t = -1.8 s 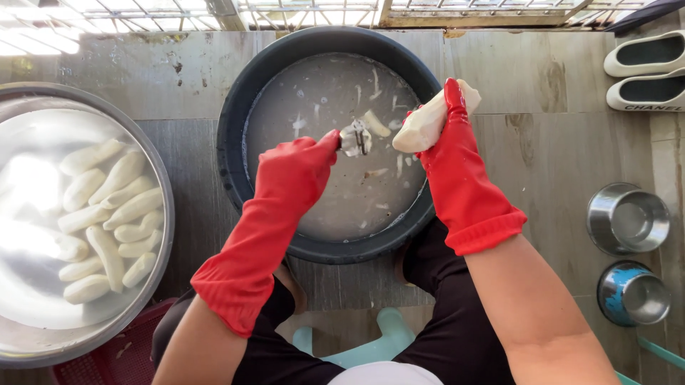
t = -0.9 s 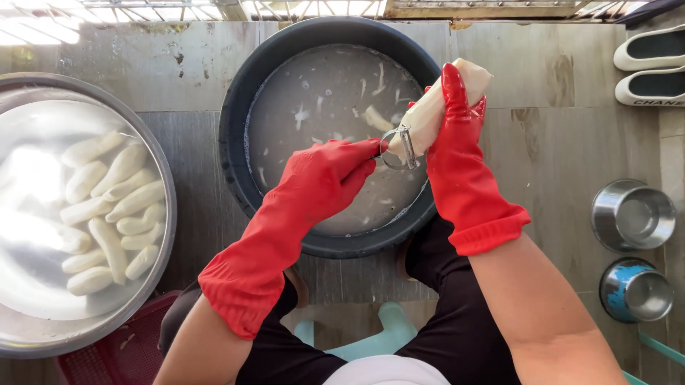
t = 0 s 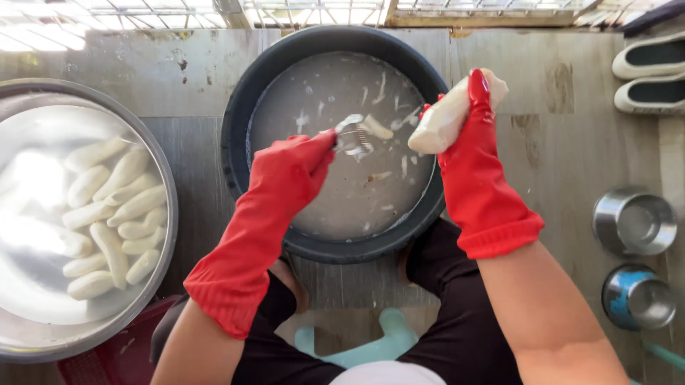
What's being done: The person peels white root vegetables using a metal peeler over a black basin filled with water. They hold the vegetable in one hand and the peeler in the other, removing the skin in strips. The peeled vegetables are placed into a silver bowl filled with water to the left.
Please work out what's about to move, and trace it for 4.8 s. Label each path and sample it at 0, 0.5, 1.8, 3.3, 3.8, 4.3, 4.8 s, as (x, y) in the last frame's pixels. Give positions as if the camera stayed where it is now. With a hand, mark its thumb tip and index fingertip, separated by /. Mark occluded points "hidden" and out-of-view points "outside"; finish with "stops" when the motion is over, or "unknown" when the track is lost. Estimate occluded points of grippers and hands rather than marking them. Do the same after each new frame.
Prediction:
metal peeler: (348, 138) (376, 154) (353, 107) (382, 140) (348, 116) (349, 113) (344, 151)
white root vegetable: (454, 112) (430, 118) (388, 139) (408, 110) (408, 107) (411, 112) (418, 107)
left hand: (330, 154)/(332, 138) (339, 159)/(352, 149) (331, 113)/(333, 145) (365, 156)/(362, 153) (365, 155)/(347, 126) (353, 139)/(350, 132) (336, 169)/(332, 169)
right hand: (482, 78)/(469, 97) (453, 85)/(437, 100) (409, 111)/(379, 107) (430, 81)/(413, 84) (445, 81)/(420, 79) (447, 86)/(409, 90) (446, 82)/(421, 90)

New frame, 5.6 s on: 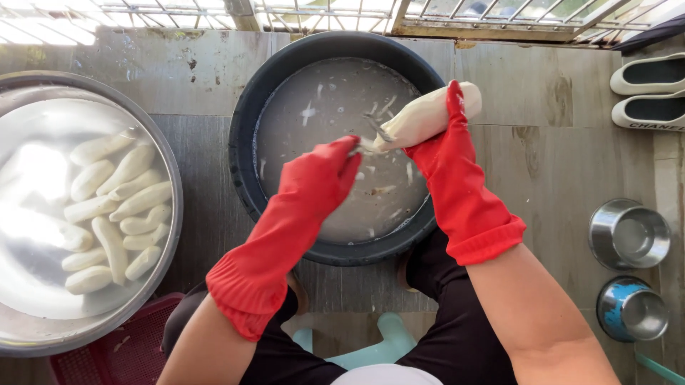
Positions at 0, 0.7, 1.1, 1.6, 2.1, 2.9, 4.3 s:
metal peeler: (368, 139) (365, 137) (332, 142) (310, 179) (317, 177) (318, 172) (352, 102)
white root vegetable: (426, 117) (430, 125) (420, 123) (352, 188) (348, 182) (341, 173) (406, 116)
left hand: (358, 159)/(355, 142) (355, 156)/(351, 154) (323, 160)/(319, 160) (312, 198)/(309, 193) (332, 181)/(327, 177) (338, 164)/(332, 165) (354, 121)/(357, 122)
right hand: (460, 80)/(434, 97) (460, 97)/(426, 106) (452, 101)/(417, 108) (332, 181)/(351, 178) (335, 177)/(349, 175) (352, 178)/(355, 173) (455, 100)/(435, 86)

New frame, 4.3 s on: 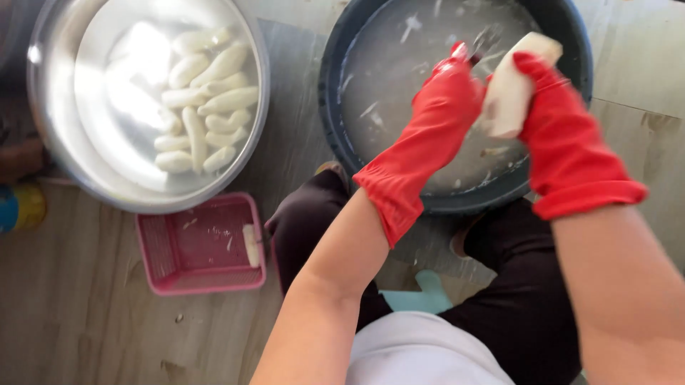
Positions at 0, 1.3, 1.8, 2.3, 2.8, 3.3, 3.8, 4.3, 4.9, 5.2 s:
metal peeler: (478, 49) (525, 94) (526, 97) (517, 94) (465, 68) (499, 84) (515, 86) (529, 110) (514, 111) (519, 101)
white root vegetable: (516, 86) (569, 93) (558, 96) (555, 91) (538, 103) (555, 86) (593, 73) (607, 77) (592, 85) (595, 81)
left hand: (474, 70)/(473, 75) (512, 114)/(504, 119) (513, 115)/(505, 123) (512, 117)/(517, 120) (487, 82)/(485, 57) (496, 112)/(491, 93) (488, 113)/(495, 92) (488, 131)/(496, 126) (473, 121)/(481, 112) (487, 118)/(492, 109)
right hand: (582, 78)/(565, 57) (637, 46)/(574, 42) (608, 77)/(595, 41) (583, 95)/(583, 53) (607, 61)/(544, 50) (599, 65)/(553, 64) (611, 73)/(610, 56) (613, 57)/(630, 53) (630, 66)/(595, 64) (632, 66)/(598, 58)

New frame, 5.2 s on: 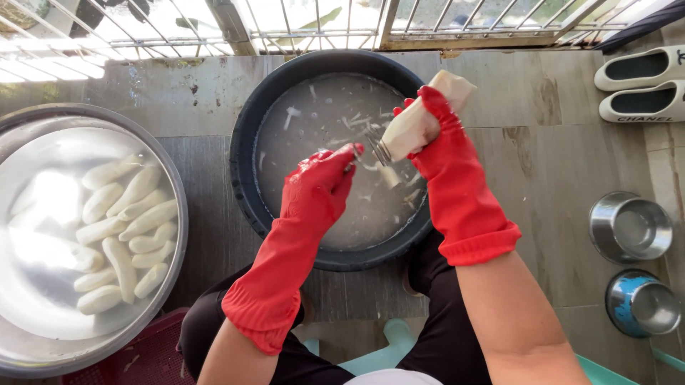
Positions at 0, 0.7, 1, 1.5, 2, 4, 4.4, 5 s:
metal peeler: (369, 150) (349, 144) (356, 149) (349, 155) (336, 141) (375, 159) (350, 160) (384, 167)
white root vegetable: (425, 117) (397, 142) (380, 146) (377, 149) (402, 132) (418, 124) (429, 125) (420, 127)
left hand: (351, 170)/(353, 161) (338, 169)/(344, 171) (341, 168)/(343, 166) (325, 167)/(328, 176) (323, 165)/(323, 163) (355, 180)/(360, 161) (339, 185)/(338, 180) (361, 187)/(378, 178)
right hand: (439, 102)/(422, 98) (377, 170)/(378, 112) (363, 176)/(370, 116) (368, 178)/(378, 119) (371, 163)/(395, 101) (451, 100)/(426, 98) (469, 95)/(440, 96) (454, 97)/(420, 77)

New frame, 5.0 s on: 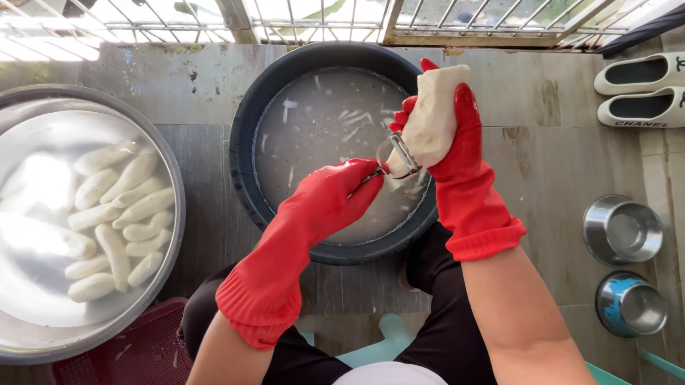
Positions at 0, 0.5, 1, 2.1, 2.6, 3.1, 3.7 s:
metal peeler: (394, 159) (349, 135) (394, 128) (381, 137) (396, 134) (398, 149) (401, 156)
white root vegetable: (430, 120) (425, 114) (416, 124) (421, 121) (426, 124) (440, 116) (440, 121)
left hand: (370, 179)/(386, 171) (347, 163)/(340, 136) (374, 151)/(382, 142) (397, 163)/(380, 149) (386, 163)/(382, 139) (380, 172)/(381, 152) (369, 182)/(376, 168)
right hand: (468, 91)/(431, 69) (452, 103)/(433, 80) (440, 95)/(417, 97) (449, 98)/(420, 90) (459, 105)/(444, 93) (472, 85)/(440, 97) (408, 110)/(423, 121)

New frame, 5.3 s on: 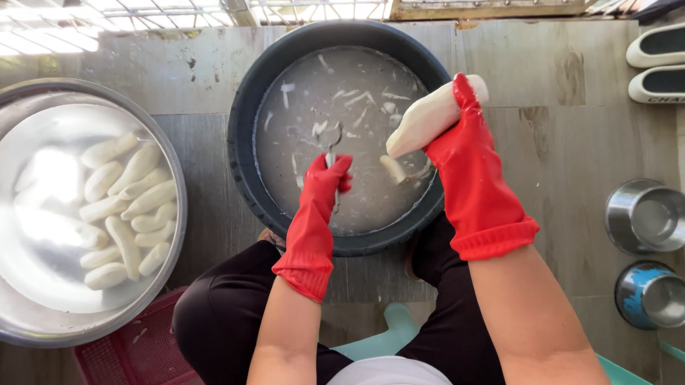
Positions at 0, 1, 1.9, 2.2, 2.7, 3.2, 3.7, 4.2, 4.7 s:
metal peeler: (330, 147) (317, 90) (312, 88) (314, 120) (339, 185) (337, 181) (323, 168) (306, 157) (319, 163)
white root vegetable: (435, 114) (340, 123) (361, 131) (354, 168) (359, 192) (364, 190) (363, 196) (361, 190) (366, 181)
left hand: (349, 158)/(345, 159) (318, 102)/(353, 120) (328, 111)/(327, 119) (288, 137)/(297, 133) (296, 185)/(306, 182) (290, 179)/(300, 175) (285, 181)/(294, 172) (269, 170)/(277, 174) (288, 180)/(285, 182)
right hand: (480, 86)/(459, 94) (383, 90)/(395, 81) (349, 107)/(369, 101) (328, 171)/(348, 134) (334, 209)/(346, 161) (337, 207)/(345, 168) (338, 215)/(353, 162) (348, 205)/(358, 163) (345, 201)/(352, 161)

